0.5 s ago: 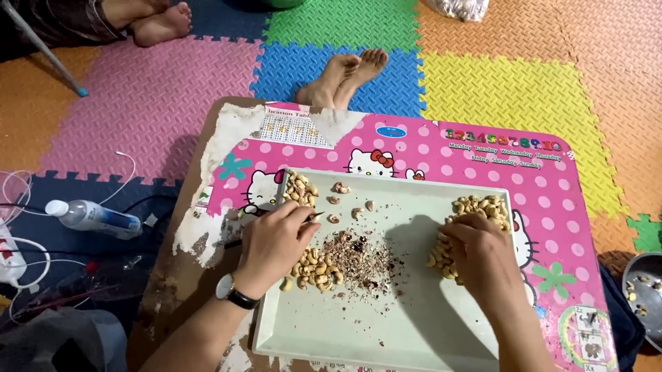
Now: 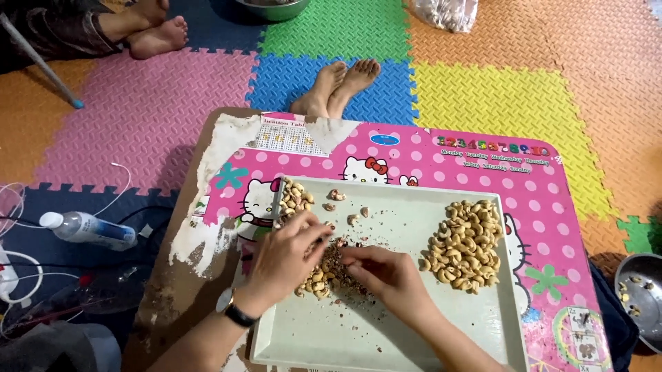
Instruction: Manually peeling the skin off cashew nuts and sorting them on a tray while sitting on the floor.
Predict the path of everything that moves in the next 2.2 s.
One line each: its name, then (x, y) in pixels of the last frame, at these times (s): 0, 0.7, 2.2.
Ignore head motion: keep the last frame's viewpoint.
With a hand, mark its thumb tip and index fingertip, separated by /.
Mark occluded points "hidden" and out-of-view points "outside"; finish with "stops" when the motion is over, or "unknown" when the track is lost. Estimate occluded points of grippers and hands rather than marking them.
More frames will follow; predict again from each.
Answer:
small peeling knife: (327, 240) (345, 241) (350, 255)
left hand: (323, 239)/(327, 228) (334, 258)/(353, 233) (335, 264)/(360, 244)
right hand: (351, 273)/(342, 254) (368, 256)/(357, 248) (369, 259)/(363, 248)

